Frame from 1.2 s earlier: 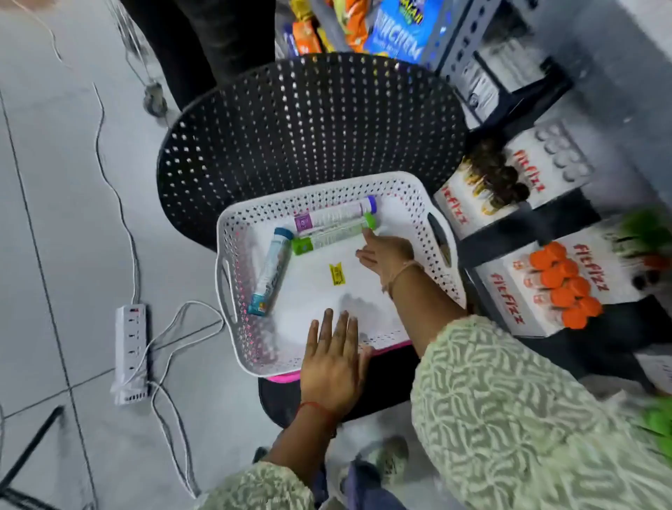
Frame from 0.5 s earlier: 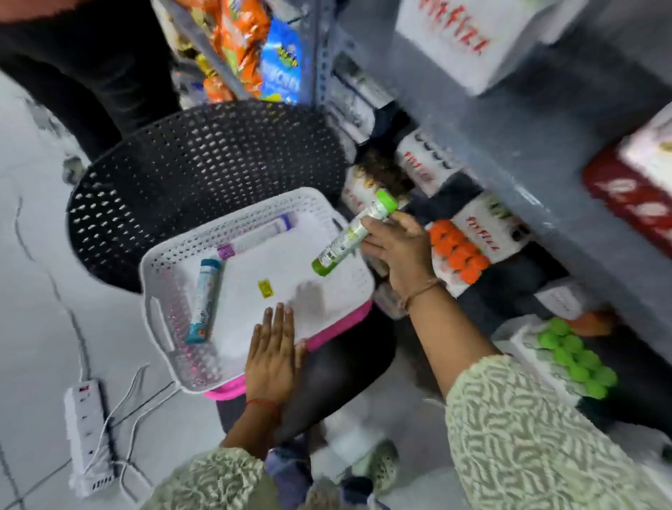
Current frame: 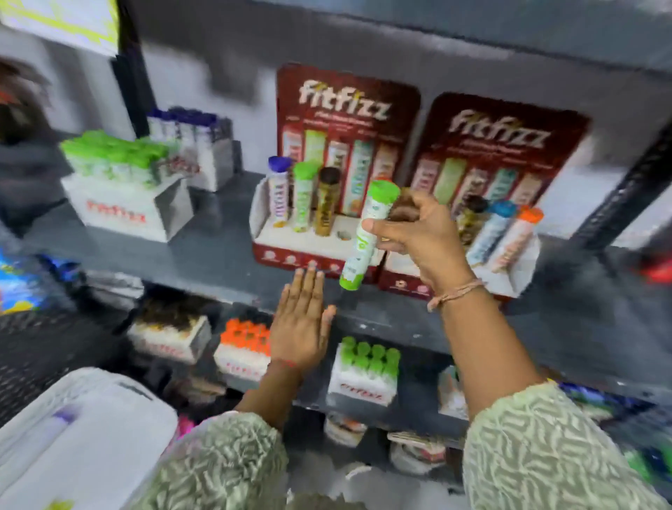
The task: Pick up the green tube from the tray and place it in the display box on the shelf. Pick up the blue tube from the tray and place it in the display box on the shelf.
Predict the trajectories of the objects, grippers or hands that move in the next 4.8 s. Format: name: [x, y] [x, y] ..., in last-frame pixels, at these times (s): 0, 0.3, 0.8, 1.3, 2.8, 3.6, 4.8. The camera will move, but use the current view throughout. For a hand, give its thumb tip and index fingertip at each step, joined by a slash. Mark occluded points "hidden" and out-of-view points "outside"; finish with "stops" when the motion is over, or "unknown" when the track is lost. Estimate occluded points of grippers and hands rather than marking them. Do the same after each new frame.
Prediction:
green-capped tube: [368, 236] [448, 212] [444, 220] [447, 224] hidden hidden [443, 228]
blue-capped tube: outside outside outside outside outside [93, 367] [383, 186]
left hand: [333, 299]/[317, 277] [382, 307]/[373, 279] [378, 312]/[374, 286] [381, 313]/[374, 285] outside outside [327, 298]/[311, 272]
right hand: [362, 228]/[376, 203] [441, 201]/[445, 161] [450, 210]/[441, 182] [453, 210]/[439, 195] outside [75, 356]/[101, 342] [390, 150]/[395, 136]

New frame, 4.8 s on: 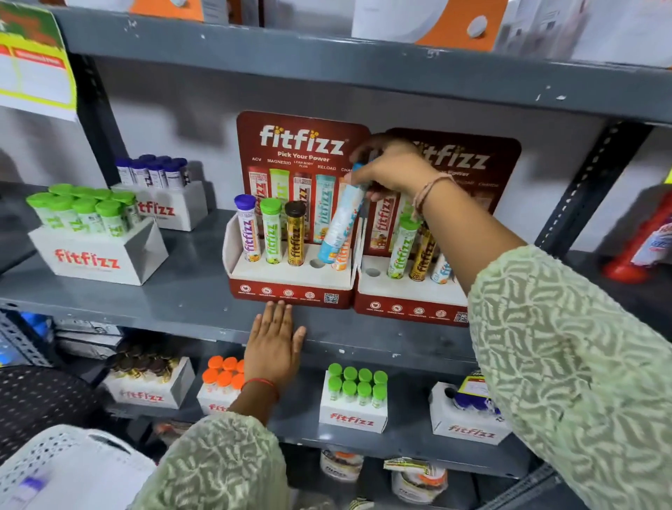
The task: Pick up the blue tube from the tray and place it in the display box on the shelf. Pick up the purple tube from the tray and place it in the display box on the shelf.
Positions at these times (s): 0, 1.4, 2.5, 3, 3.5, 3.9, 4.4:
blue-capped tube: [342, 216] [319, 236] hidden hidden [319, 236] stops
purple-capped tube: [19, 497] [19, 497] outside outside [300, 317] [402, 239] [391, 238]
left hand: [300, 327]/[286, 302] [290, 326]/[273, 299] outside outside [264, 369]/[246, 354] [369, 324]/[346, 312] [350, 333]/[339, 307]
right hand: [345, 183]/[349, 169] [303, 210]/[326, 204] [11, 505]/[32, 494] [15, 482]/[33, 469] [293, 291]/[304, 274] [410, 218]/[392, 200] [393, 217]/[384, 196]

